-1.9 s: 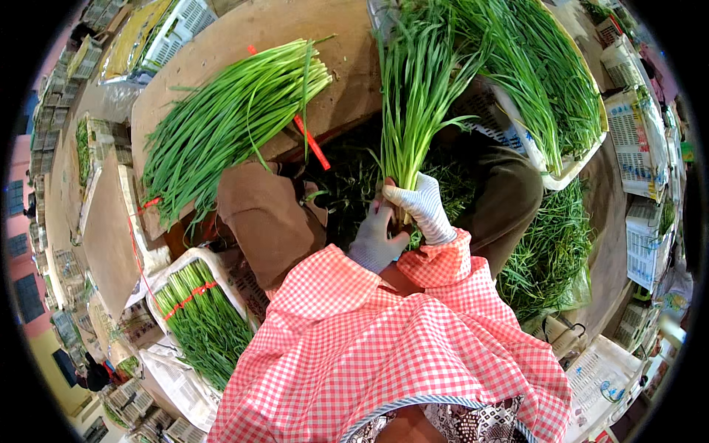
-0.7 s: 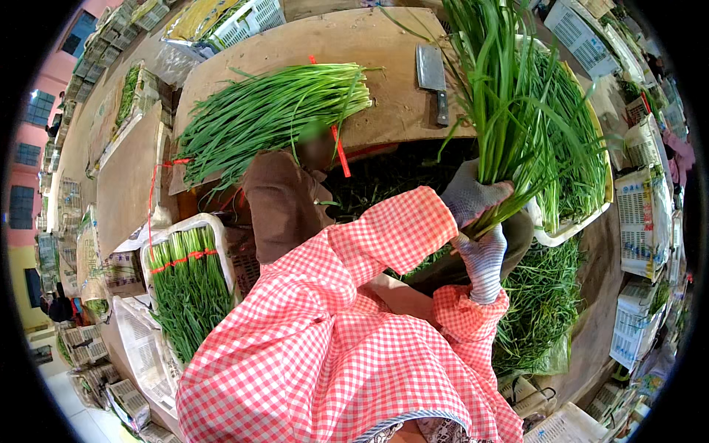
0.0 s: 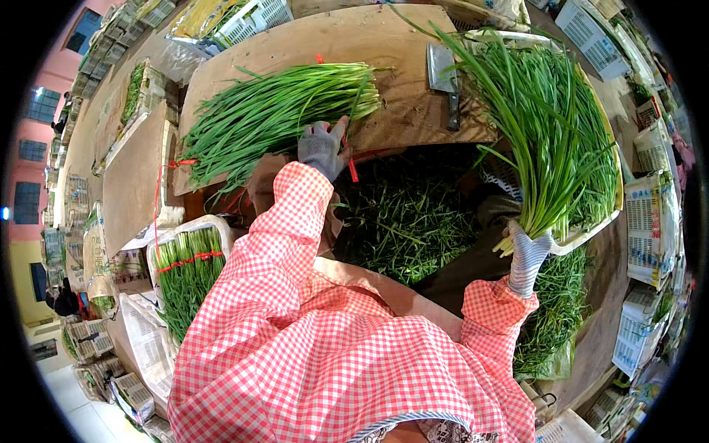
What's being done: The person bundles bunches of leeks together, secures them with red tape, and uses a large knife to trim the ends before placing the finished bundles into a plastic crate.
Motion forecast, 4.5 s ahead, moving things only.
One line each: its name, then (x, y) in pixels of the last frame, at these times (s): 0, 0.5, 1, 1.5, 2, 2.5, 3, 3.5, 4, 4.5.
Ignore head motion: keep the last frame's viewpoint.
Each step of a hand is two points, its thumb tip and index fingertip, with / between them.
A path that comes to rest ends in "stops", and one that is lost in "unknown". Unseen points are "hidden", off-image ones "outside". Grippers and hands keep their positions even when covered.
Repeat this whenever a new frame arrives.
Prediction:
handful of leeks: (537, 144) (548, 113) (158, 89) (274, 107) hidden hidden hidden hidden hidden hidden
red tape strip: (351, 164) (351, 164) (351, 164) (351, 164) (351, 164) (351, 164) (351, 164) (351, 164) (346, 120) (341, 113)
left hand: (344, 149)/(341, 116) (357, 183)/(363, 158) (394, 236)/(397, 202) (351, 156)/(336, 90) (337, 132)/(342, 81) (333, 131)/(334, 75) (329, 132)/(332, 77) (325, 124)/(334, 75) (334, 128)/(334, 77) (336, 124)/(329, 74)
right hand: (515, 222)/(519, 217) (554, 199)/(560, 190) (271, 39)/(294, 16) (358, 105)/(351, 93) (414, 95)/(415, 79) (401, 106)/(401, 101) (443, 132)/(450, 128) (374, 178)/(357, 153) (349, 114)/(341, 114) (338, 79)/(337, 75)

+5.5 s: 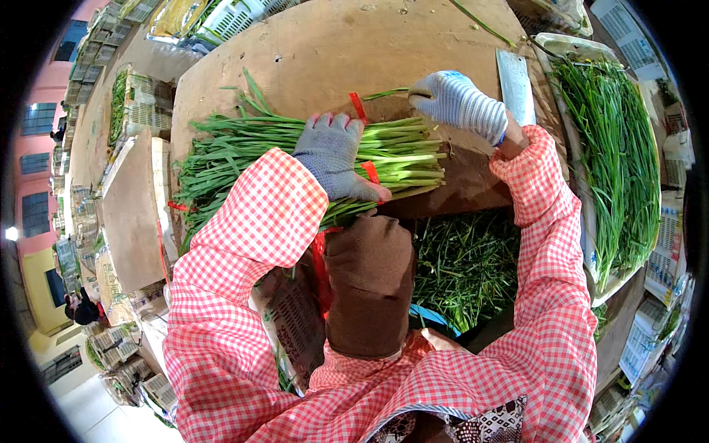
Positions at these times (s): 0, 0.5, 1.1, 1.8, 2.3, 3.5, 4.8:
large bundle of leeks: (305, 161) (305, 165) (304, 182) (280, 181) (274, 184) (273, 186) (291, 186)
red tape strip: (370, 172) (374, 188) (372, 141) (386, 166) (378, 174) (389, 172) (393, 166)
single leek stalk piece: (388, 93) (409, 87) stops
left hand: (379, 197)/(354, 124) (383, 208)/(351, 140) (390, 226)/(363, 150) (395, 195)/(380, 128) (401, 206)/(381, 133) (398, 203)/(386, 149) (394, 183)/(394, 172)
right hand: (412, 100)/(416, 100) (363, 122)/(364, 109) (362, 96)/(363, 90) (409, 178)/(405, 159) (376, 168)/(376, 155) (385, 186)/(395, 170) (375, 149)/(379, 142)

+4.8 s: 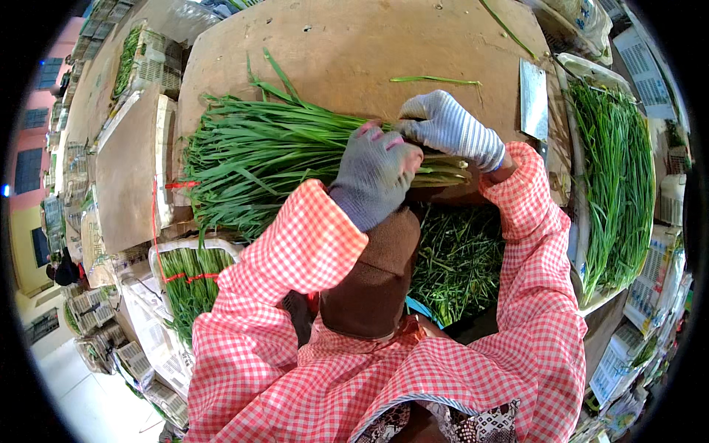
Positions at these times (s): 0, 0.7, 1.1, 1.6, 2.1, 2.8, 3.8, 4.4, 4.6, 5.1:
large bundle of leeks: (316, 150) (297, 155) (297, 155) (297, 155) (297, 155) (297, 155) (346, 148) (358, 135) (345, 136) (330, 129)
red tape strip: (412, 150) (399, 147) (399, 151) (399, 163) (399, 163) (397, 162) (383, 154) (394, 120) hidden hidden
cleaver: (534, 107) (534, 107) (534, 107) (534, 107) (534, 107) (534, 107) (534, 110) (535, 120) (545, 123) (493, 147)
left hand: (411, 165)/(413, 155) (390, 168)/(388, 162) (406, 135)/(402, 127) (401, 162)/(408, 127) (397, 156)/(406, 121) (388, 163)/(400, 153) (387, 192)/(396, 115) (414, 162)/(401, 78) (417, 163)/(407, 85) (419, 146)/(409, 104)
right hand: (398, 130)/(401, 125) (409, 131)/(423, 127) (395, 186)/(402, 184) (446, 155)/(444, 137) (413, 185)/(419, 177) (433, 161)/(433, 143) (527, 150)/(546, 136) (536, 162)/(547, 152) (536, 168)/(540, 159) (483, 216)/(487, 205)

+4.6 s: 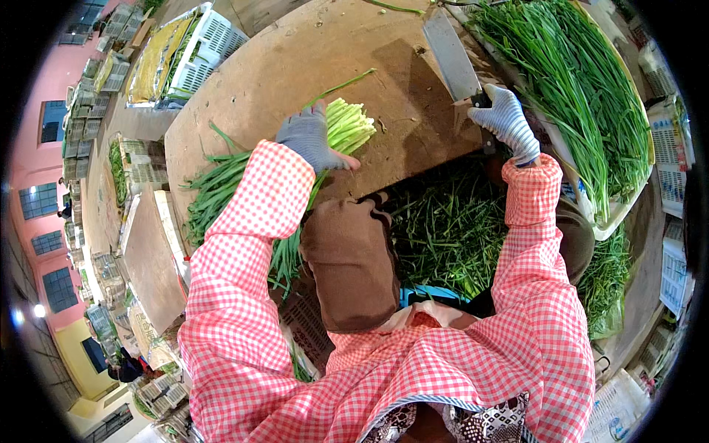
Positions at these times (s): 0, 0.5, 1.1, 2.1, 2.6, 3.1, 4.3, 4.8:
large bundle of leeks: (277, 172) (268, 171) (264, 176) (264, 171) (271, 175) (230, 210) (223, 335) (194, 285)
red tape strip: hidden hidden hidden hidden (310, 142) (210, 175) (151, 357) (57, 304)
cleaver: (454, 64) (384, 119) (366, 123) (365, 96) (422, 76) (428, 82) stops
left hand: (353, 164)/(318, 105) (351, 149)/(330, 119) (349, 146)/(332, 119) (349, 157)/(326, 116) (326, 180)/(287, 127) (228, 198)/(195, 137) (179, 355)/(174, 322) (91, 301)/(78, 282)
right hand: (471, 111)/(475, 100) (414, 182)/(415, 171) (394, 175)/(405, 164) (391, 137)/(402, 135) (470, 91)/(473, 81) (450, 83)/(434, 74) (206, 283)/(201, 243) (283, 285)/(265, 267)

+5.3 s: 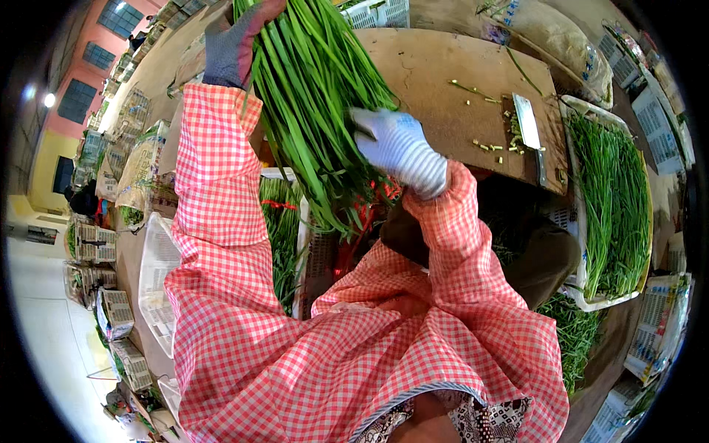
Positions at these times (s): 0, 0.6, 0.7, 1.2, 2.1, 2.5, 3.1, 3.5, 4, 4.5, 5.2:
large bundle of leeks: (316, 100) (425, 132) (414, 138) (209, 174) (211, 293) (210, 293) (210, 293) (210, 293) (210, 293) (210, 293) (209, 262)
red tape strip: (304, 13) (389, 72) (373, 85) (245, 250) (189, 357) (192, 351) (192, 351) (192, 351) (192, 351) (192, 351) hidden
left hand: (228, 29)/(232, 3) (408, 130)/(363, 62) (396, 138)/(341, 73) (108, 254)/(107, 223) (211, 350)/(205, 342) (253, 356)/(224, 345) (250, 344)/(233, 335) (248, 337)/(232, 332) (255, 341)/(235, 333) (232, 344)/(216, 337) (214, 309)/(207, 296)
right hand: (351, 146)/(347, 131) (459, 103)/(459, 92) (446, 103)/(446, 90) (300, 74)/(293, 64) (315, 91)/(313, 83) (335, 105)/(336, 99) (325, 132)/(323, 130) (317, 146)/(315, 144) (287, 159)/(287, 157) (315, 134)/(312, 132) (333, 133)/(329, 130)

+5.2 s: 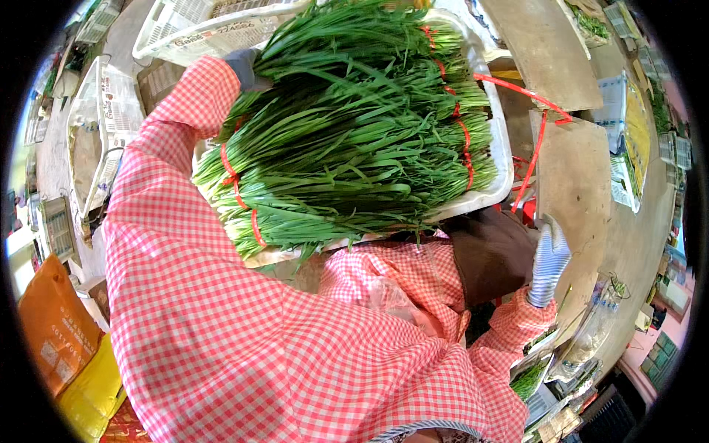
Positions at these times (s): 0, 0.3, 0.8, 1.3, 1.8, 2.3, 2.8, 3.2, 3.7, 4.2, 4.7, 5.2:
large bundle of leeks: (327, 50) (327, 56) (339, 69) (339, 69) (339, 69) hidden hidden hidden hidden hidden hidden hidden
red tape strip: (523, 91) (523, 91) (523, 91) (523, 91) (523, 91) (518, 85) (560, 180) (544, 207) (554, 235) stops
single leek stalk piece: hidden hidden hidden (559, 296) (559, 296) (559, 296) (559, 296) (559, 296) (559, 296) (533, 330) hidden hidden
leek end trimmings: hidden hidden hidden hidden (531, 328) (531, 328) (531, 328) (531, 328) (531, 328) (511, 337) hidden hidden
left hand: (265, 83)/(276, 63) (278, 95)/(277, 75) (276, 112)/(279, 87) (326, 43)/(294, 22) (339, 51)/(324, 26) (458, 71)/(471, 42) (532, 173)/(521, 177) (529, 204)/(521, 200) (547, 267)/(562, 260) (512, 315)/(516, 316) (510, 307)/(525, 300) (491, 362)/(500, 357)
right hand: (548, 228)/(546, 217) (545, 226)/(543, 215) (545, 239)/(543, 228) (538, 248)/(538, 237) (536, 263)/(536, 255) (516, 313)/(518, 305) (497, 328)/(499, 324) (499, 343)/(501, 349) (526, 346)/(526, 348) (512, 330)/(515, 324) (462, 398)/(466, 395) (421, 399)/(430, 406)

